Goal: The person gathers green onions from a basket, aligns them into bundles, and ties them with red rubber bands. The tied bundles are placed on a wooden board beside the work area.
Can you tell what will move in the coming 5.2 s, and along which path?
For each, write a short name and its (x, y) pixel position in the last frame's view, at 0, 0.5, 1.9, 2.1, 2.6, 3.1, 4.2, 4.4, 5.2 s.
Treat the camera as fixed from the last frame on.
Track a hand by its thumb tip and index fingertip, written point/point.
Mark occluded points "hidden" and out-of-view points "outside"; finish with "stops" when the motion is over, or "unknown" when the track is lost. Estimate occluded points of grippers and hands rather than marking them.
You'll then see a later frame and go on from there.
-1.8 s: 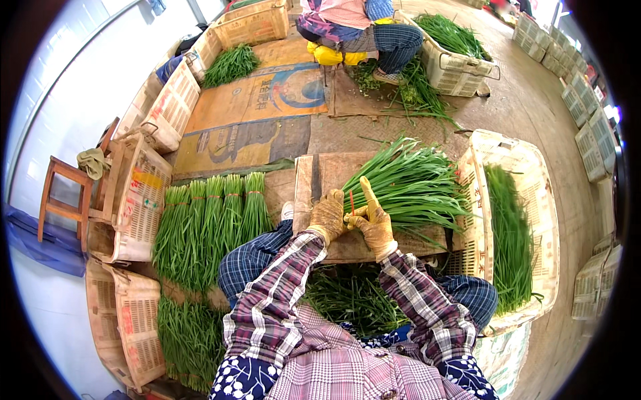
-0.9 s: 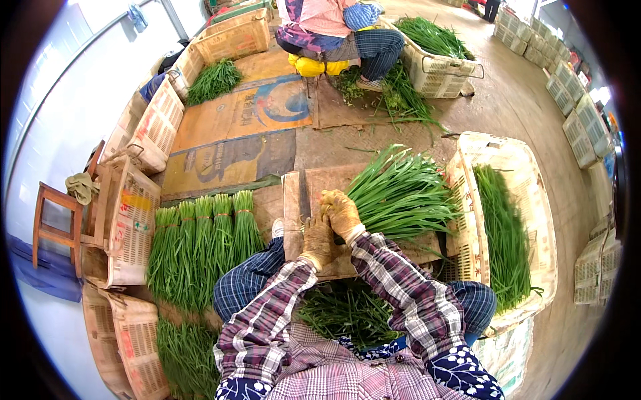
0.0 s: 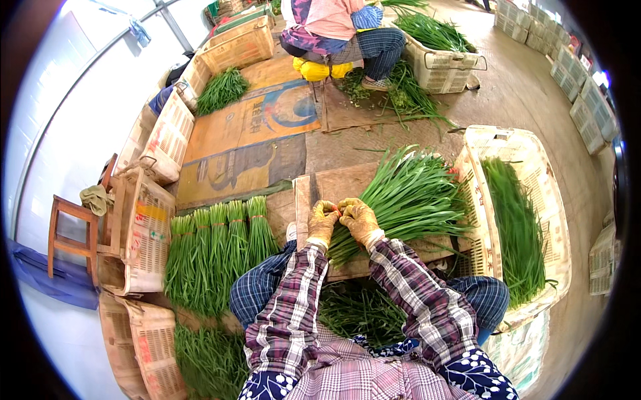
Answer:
left hand: (338, 211)/(336, 207) (342, 212)/(339, 208) (343, 219)/(341, 219) (334, 221)/(334, 222) (343, 214)/(343, 210) (375, 219)/(359, 204) (367, 214)/(355, 202) stops
right hand: (340, 220)/(341, 217) (343, 223)/(345, 221) (337, 226)/(339, 220) (342, 235)/(345, 229) (381, 221)/(384, 217) (399, 209)/(403, 200) (386, 207)/(393, 199) stops

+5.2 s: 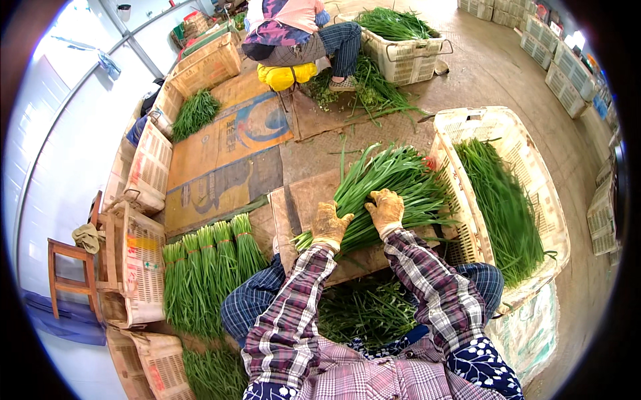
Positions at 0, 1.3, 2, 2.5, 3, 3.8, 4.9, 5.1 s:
bundle of green onions: (379, 194) (377, 195) (380, 201) (377, 202) (379, 201) (376, 204) (379, 170) (368, 119)
red rubber band: hidden hidden hidden hidden hidden (336, 243) (364, 214) (362, 208)
left hand: (351, 216)/(336, 205) (352, 217)/(337, 206) (312, 207)/(319, 205) (321, 222)/(324, 206) (319, 219)/(321, 205) (341, 247)/(317, 220) (361, 219)/(344, 193) (354, 218)/(340, 176)
right hand: (367, 205)/(372, 197) (369, 207)/(376, 207) (349, 246)/(343, 234) (326, 239)/(325, 222) (328, 236)/(327, 235) (342, 257)/(343, 259) (363, 225)/(363, 228) (366, 216)/(367, 215)

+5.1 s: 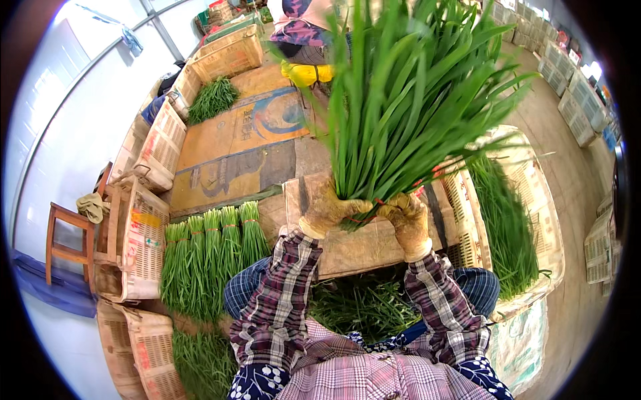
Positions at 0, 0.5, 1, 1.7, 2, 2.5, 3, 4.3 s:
bundle of green onions: (396, 120) (399, 146) (388, 200) (382, 204) stops
red rubber band: (380, 203) (376, 220) (346, 231) (340, 242) (346, 245) (355, 250) (349, 255) hidden
left hand: (374, 209)/(363, 170) (368, 217)/(368, 191) (350, 245)/(328, 204) (334, 232)/(327, 215) (345, 229)/(332, 204) (357, 238)/(334, 209) (362, 243)/(336, 213) (344, 231)/(335, 209)
right hand: (382, 211)/(384, 210) (377, 233)/(380, 231) (360, 236)/(359, 239) (338, 253)/(339, 251) (344, 230)/(345, 238) (357, 258)/(359, 259) (351, 269)/(350, 268) (348, 242)/(349, 251)

